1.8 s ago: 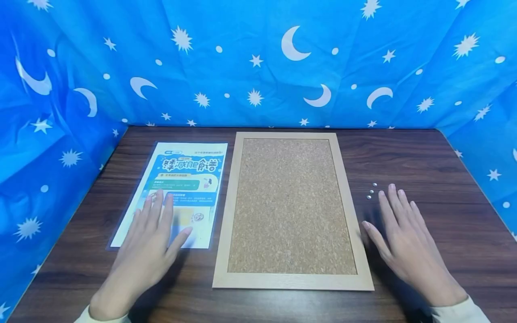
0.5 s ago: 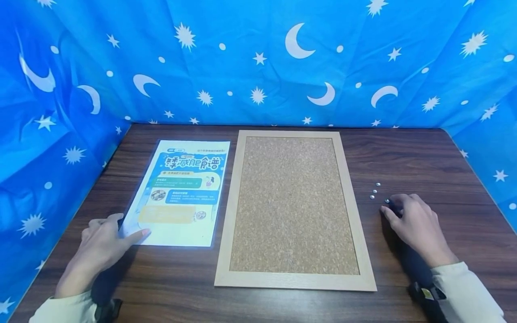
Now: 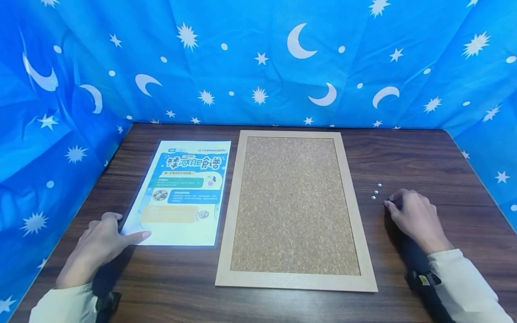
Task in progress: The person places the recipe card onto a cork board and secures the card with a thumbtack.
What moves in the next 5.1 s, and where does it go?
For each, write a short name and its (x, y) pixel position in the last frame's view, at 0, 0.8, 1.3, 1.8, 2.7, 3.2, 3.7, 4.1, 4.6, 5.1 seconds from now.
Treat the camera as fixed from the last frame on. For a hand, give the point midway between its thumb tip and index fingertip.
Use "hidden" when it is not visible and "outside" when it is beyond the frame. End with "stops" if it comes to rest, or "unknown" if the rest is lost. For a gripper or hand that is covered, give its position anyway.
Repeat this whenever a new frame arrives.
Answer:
laminated recipe card: (180, 189) (180, 190) (173, 183) (184, 172) (256, 181) (275, 187) (287, 191) (292, 194) stops
silver thumbtack: (387, 201) (387, 200) (389, 200) (388, 200) (368, 194) (357, 193) (348, 191) (342, 189) (326, 183) (295, 169)
left hand: (123, 222) (116, 217) (105, 209) (118, 205) (194, 203) (217, 209) (232, 220) (237, 226) stops
right hand: (374, 200) (376, 201) (377, 201) (375, 202) (356, 195) (346, 192) (340, 192) (334, 193) (316, 186) (282, 174)

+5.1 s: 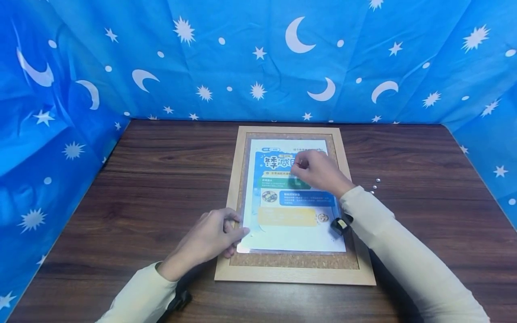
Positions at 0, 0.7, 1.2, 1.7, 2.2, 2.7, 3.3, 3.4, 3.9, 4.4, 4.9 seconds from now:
silver thumbtack: (294, 165) (260, 154) (257, 149) stops
left hand: (235, 223) (233, 218) (242, 213) (247, 220) (247, 221) unknown
right hand: (281, 171) (250, 154) (246, 148) (246, 147) (246, 148) (247, 147) (249, 148) (249, 148) (247, 147) (254, 159) (297, 186)

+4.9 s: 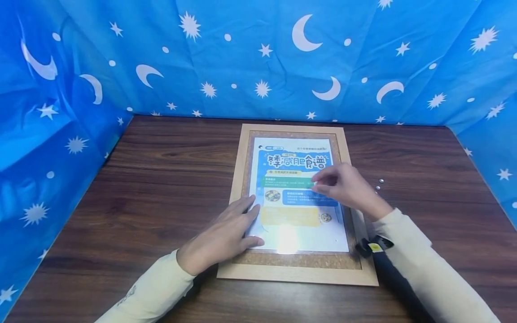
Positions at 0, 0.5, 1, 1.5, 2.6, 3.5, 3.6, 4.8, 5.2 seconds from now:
silver thumbtack: (381, 180) (382, 181) (382, 181) (380, 179) (342, 172) (322, 165) (322, 165) (322, 151) (324, 148)
right hand: (300, 185) (361, 184) (369, 181) (368, 178) (331, 172) (312, 169) (312, 168) (311, 150) (313, 147)

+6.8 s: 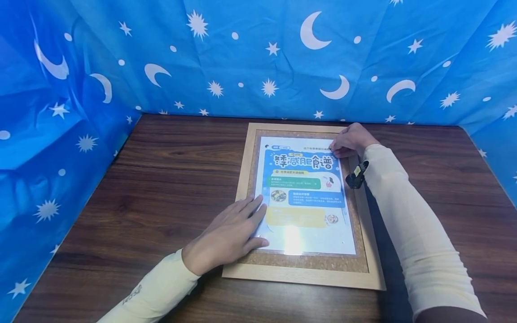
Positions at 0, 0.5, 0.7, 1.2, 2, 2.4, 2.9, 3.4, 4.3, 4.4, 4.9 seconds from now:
silver thumbtack: hidden hidden hidden hidden hidden (387, 189) (387, 189) (387, 188) (331, 188) (324, 192) (296, 209)
right hand: (319, 145) (319, 146) (320, 146) (322, 145) (330, 147) (345, 162) (370, 183) (372, 185) (320, 191) (314, 194) (287, 210)

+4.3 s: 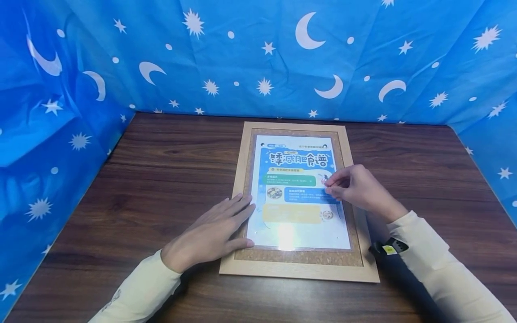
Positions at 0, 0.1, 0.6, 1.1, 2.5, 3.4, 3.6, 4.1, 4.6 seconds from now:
silver thumbtack: (326, 185) (319, 189) (292, 206) (273, 215) (257, 231) stops
right hand: (315, 189) (308, 191) (282, 207) (263, 216) (249, 230) stops

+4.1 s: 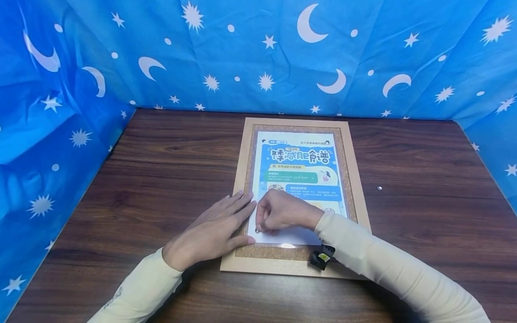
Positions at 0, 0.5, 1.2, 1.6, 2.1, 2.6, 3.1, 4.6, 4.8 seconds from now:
silver thumbtack: (380, 188) (380, 188) (380, 188) (380, 188) (380, 188) (381, 188) (379, 185) (349, 204) (349, 205)
right hand: (252, 227) (251, 227) (273, 215) (316, 196) (367, 192) (367, 189) (366, 185) (337, 205) (336, 208)

